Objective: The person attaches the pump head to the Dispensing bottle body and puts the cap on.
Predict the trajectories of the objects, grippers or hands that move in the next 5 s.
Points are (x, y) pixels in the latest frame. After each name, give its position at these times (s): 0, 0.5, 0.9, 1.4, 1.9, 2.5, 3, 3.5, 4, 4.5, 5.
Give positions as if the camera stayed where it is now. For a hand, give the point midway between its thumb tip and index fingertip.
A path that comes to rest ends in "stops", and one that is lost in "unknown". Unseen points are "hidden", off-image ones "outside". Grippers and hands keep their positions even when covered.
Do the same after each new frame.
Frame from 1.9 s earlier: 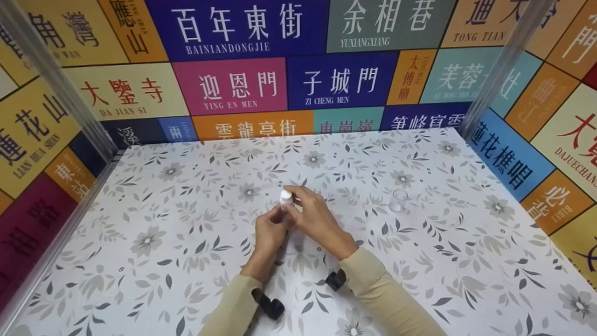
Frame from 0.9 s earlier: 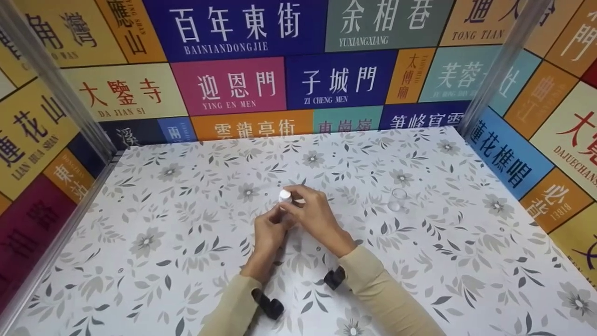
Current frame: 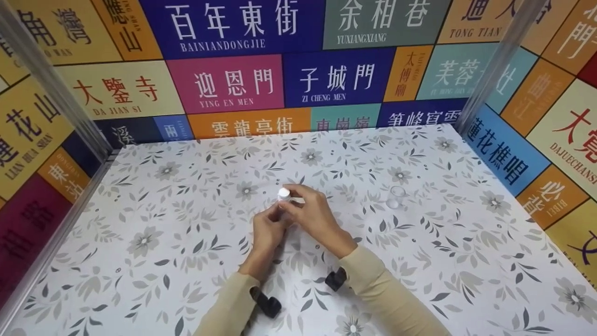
right hand: (288, 191) (299, 189) (318, 186) (347, 183) (363, 183) (383, 184) (394, 181) (401, 180) (401, 183) (400, 186) (399, 188)

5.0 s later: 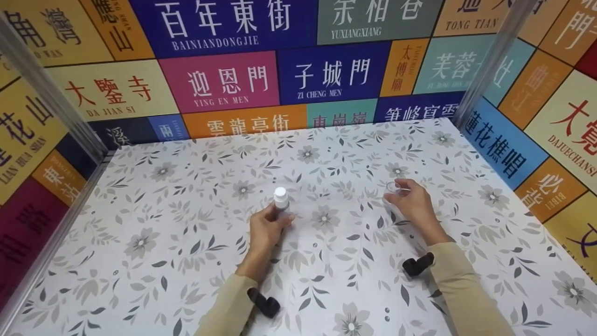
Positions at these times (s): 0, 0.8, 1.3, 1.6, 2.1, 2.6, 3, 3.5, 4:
clear plastic cap: (391, 192) (392, 192) (393, 190) (393, 187) (392, 184) (392, 177) (388, 173) (379, 173) (372, 176)
right hand: (396, 184) (394, 188) (396, 186) (396, 183) (395, 179) (398, 172) (394, 169) (386, 170) (378, 172)

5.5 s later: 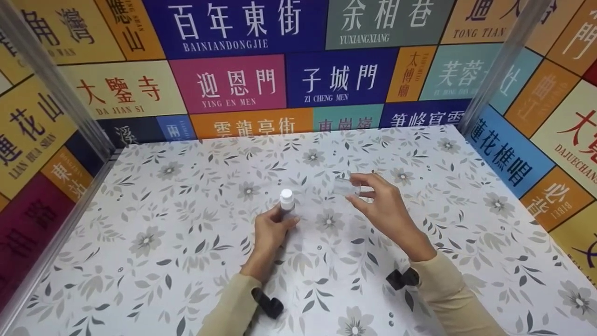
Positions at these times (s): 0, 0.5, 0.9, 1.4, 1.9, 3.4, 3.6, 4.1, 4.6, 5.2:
clear plastic cap: (346, 188) (335, 189) (325, 188) (316, 185) (304, 183) (287, 190) (285, 193) (284, 198) stops
right hand: (354, 184) (345, 185) (335, 183) (325, 180) (310, 177) (290, 183) (289, 185) (289, 191) stops

